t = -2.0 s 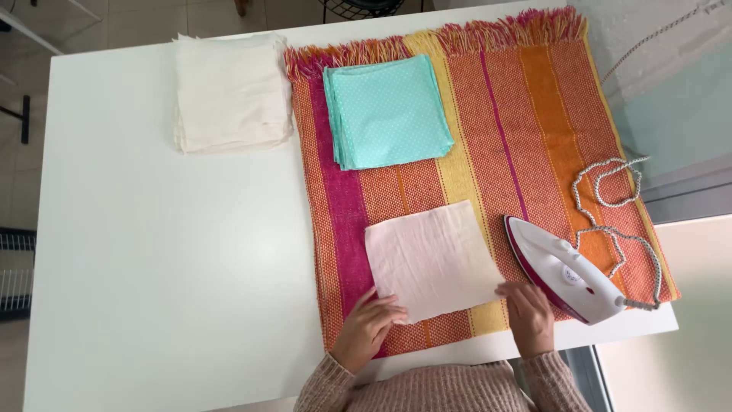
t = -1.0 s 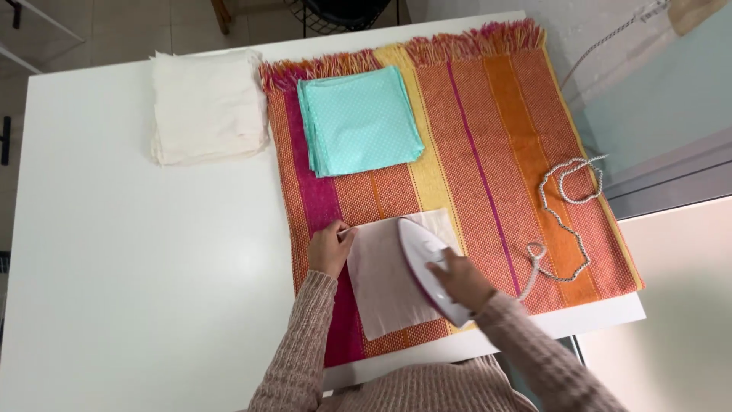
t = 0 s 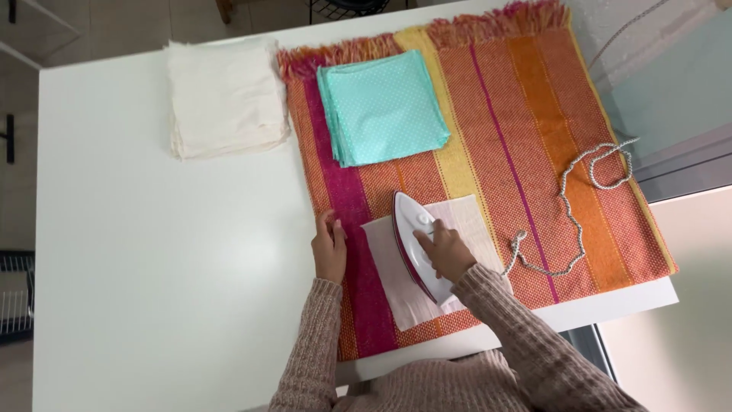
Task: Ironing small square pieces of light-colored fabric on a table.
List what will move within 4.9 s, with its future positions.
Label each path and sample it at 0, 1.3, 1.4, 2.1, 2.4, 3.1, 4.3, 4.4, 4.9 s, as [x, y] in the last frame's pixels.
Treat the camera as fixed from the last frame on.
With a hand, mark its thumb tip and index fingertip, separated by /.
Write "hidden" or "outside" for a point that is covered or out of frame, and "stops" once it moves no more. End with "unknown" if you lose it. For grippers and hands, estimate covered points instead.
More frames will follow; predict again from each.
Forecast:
white and magenta iron: [423, 247] [468, 248] [478, 232] [485, 274] [479, 290] [421, 295] [582, 239] stops
pale fabric square: [430, 262] [430, 262] [430, 262] [430, 262] [430, 262] [430, 262] [438, 265] [435, 268] [442, 231]
left hand: [335, 222]/[333, 210] [423, 246]/[409, 219] [422, 246]/[408, 222] [419, 250]/[405, 223] [420, 247]/[404, 220] [332, 248]/[319, 226] [456, 214]/[443, 208] [458, 217]/[449, 209] [398, 171]/[398, 163]
right hand: [417, 232]/[432, 239] [461, 233]/[474, 236] [473, 216]/[488, 219] [479, 266]/[495, 266] [474, 284]/[490, 283] [406, 296]/[424, 290] [514, 237]/[531, 213] [495, 249]/[509, 223] [473, 215]/[473, 206]

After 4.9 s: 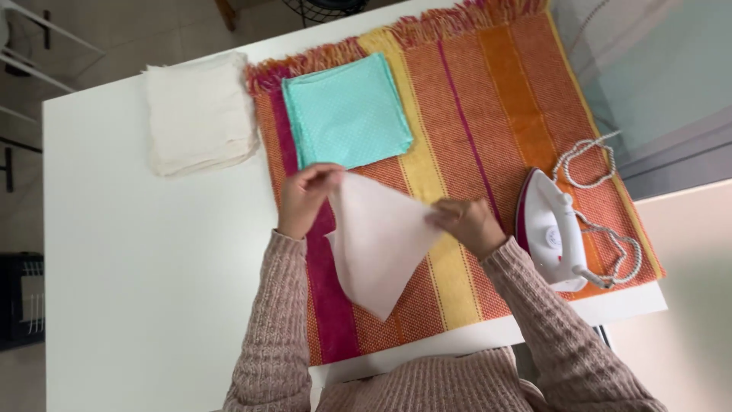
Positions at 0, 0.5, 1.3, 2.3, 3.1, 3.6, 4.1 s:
white and magenta iron: [552, 233] [552, 233] [552, 233] [552, 233] [552, 244] [527, 323] [513, 321]
pale fabric square: [380, 238] [374, 236] [388, 268] stops
left hand: [341, 178]/[342, 170] [328, 287]/[332, 280] [357, 335]/[363, 325] [445, 329]/[442, 323] [438, 329]/[447, 323] [434, 329]/[444, 322] [423, 325]/[425, 319]
right hand: [430, 218]/[430, 208] [456, 256]/[446, 255] [458, 317]/[452, 310] [452, 320]/[457, 317] [551, 235]/[577, 216] [524, 341]/[538, 322] [507, 344]/[519, 324]

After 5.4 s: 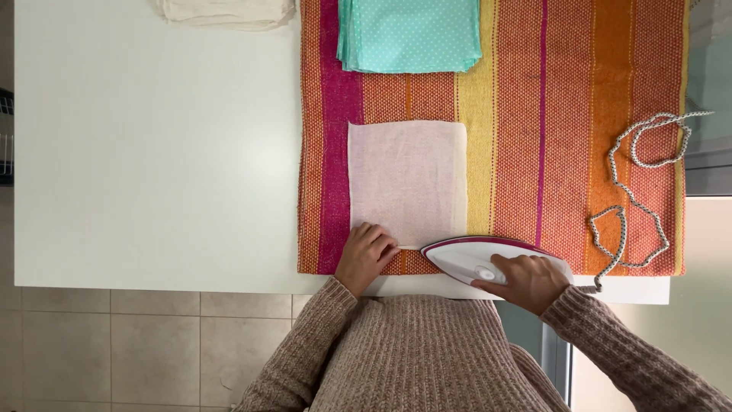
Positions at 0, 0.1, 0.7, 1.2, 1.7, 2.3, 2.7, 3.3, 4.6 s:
white and magenta iron: [493, 263] [487, 262] [461, 253] [448, 247] [423, 246] [396, 246] stops
left hand: [399, 247]/[392, 245] [397, 247]/[389, 245] [368, 243]/[365, 240] [349, 241]/[343, 240] [344, 240]/[336, 238] [305, 229]/[312, 216] [304, 228]/[311, 215] [306, 226]/[314, 215] [355, 120]/[354, 117]
right hand: [479, 283]/[499, 269] [474, 282]/[494, 268] [447, 270]/[468, 256] [433, 265]/[454, 251] [409, 267]/[428, 250] [377, 265]/[400, 248] stops

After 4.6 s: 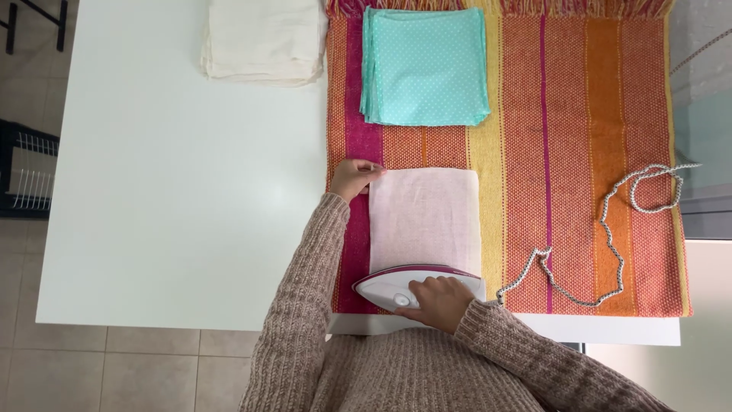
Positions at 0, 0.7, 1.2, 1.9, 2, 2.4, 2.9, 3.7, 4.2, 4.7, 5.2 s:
white and magenta iron: [419, 291] [419, 292] [420, 294] [490, 308] [503, 311] [551, 300] [574, 280] stops
pale fabric square: [424, 229] [424, 229] [424, 229] [424, 229] [424, 229] [424, 229] [428, 239] [397, 253] [415, 222] stops
left hand: [382, 172]/[379, 169] [397, 179]/[398, 166] [316, 240]/[319, 225] [378, 312]/[380, 292] [379, 313]/[380, 293] [382, 274]/[365, 253] [391, 194]/[380, 177] [345, 234]/[326, 180] [441, 167]/[460, 136] [440, 267]/[454, 256] [380, 273]/[383, 273]
right hand: [399, 313]/[419, 294] [395, 312]/[414, 293] [403, 317]/[422, 298] [485, 321]/[500, 303] [498, 320]/[514, 307] [545, 294]/[561, 289] [455, 202]/[468, 171] [472, 253]/[467, 246] [452, 278]/[459, 276] [480, 280]/[469, 270] [472, 281]/[470, 280]

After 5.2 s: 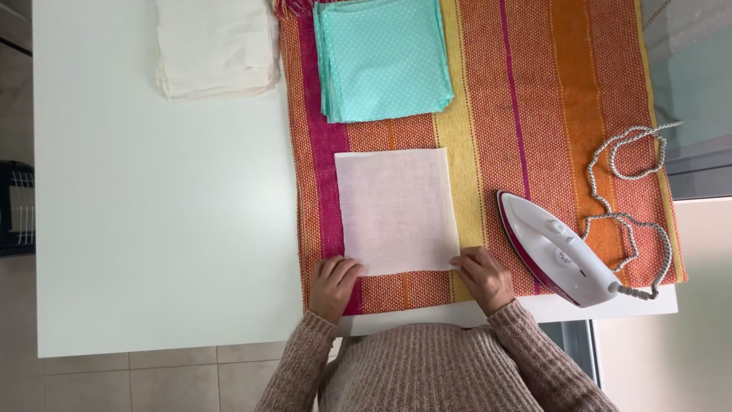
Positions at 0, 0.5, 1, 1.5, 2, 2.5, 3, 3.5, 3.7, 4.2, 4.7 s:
white and magenta iron: [556, 251] [556, 251] [556, 251] [551, 248] [528, 273] [524, 279] [506, 273] [487, 269] [483, 269] [468, 269] [452, 267]
left hand: [360, 267]/[363, 267] [447, 272]/[449, 257] [445, 264]/[445, 264] [445, 266]/[449, 266] [442, 265]/[449, 264] [440, 262]/[442, 255] [419, 261]/[420, 255] [395, 263]/[397, 256] [382, 263]/[382, 256] [364, 265]/[364, 255] [359, 264]/[354, 250]
right hand: [458, 263]/[455, 261] [454, 268]/[454, 263] [458, 263]/[460, 261] [512, 223]/[525, 206] [522, 284]/[546, 275] [506, 292]/[527, 281] [488, 288]/[508, 277] [468, 285]/[488, 273] [464, 287]/[485, 274] [446, 289]/[467, 274] [430, 286]/[451, 271]

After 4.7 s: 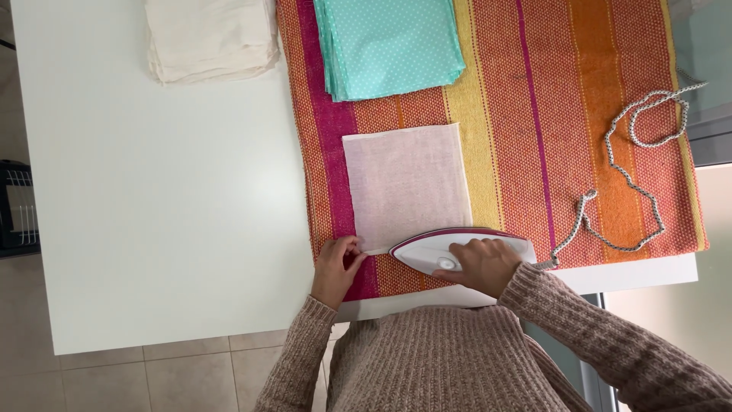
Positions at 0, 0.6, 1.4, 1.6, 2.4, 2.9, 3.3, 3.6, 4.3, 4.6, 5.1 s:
white and magenta iron: [461, 255] [427, 254] [410, 255] [409, 255] [463, 256] [498, 260] [504, 257] [527, 249] [568, 230] stops
pale fabric square: [407, 189] [405, 189] [405, 189] [405, 189] [405, 189] [405, 189] [405, 189] [405, 189] [401, 188] [405, 189] [407, 149]
left hand: [365, 254]/[359, 241] [346, 253]/[341, 237] [318, 246]/[322, 240] [319, 246]/[322, 240] [381, 280]/[372, 257] [383, 278]/[374, 255] [383, 276]/[375, 253] [386, 248]/[377, 224] [435, 123]/[430, 113] [438, 123]/[436, 117] [376, 67]/[382, 58]
right hand: [438, 275]/[459, 258] [402, 275]/[425, 260] [384, 276]/[408, 259] [384, 276]/[408, 259] [442, 268]/[465, 256] [483, 264]/[507, 263] [492, 259]/[516, 267] [508, 244]/[534, 246] [474, 205]/[481, 194] [458, 191]/[475, 168] [465, 162]/[467, 148]

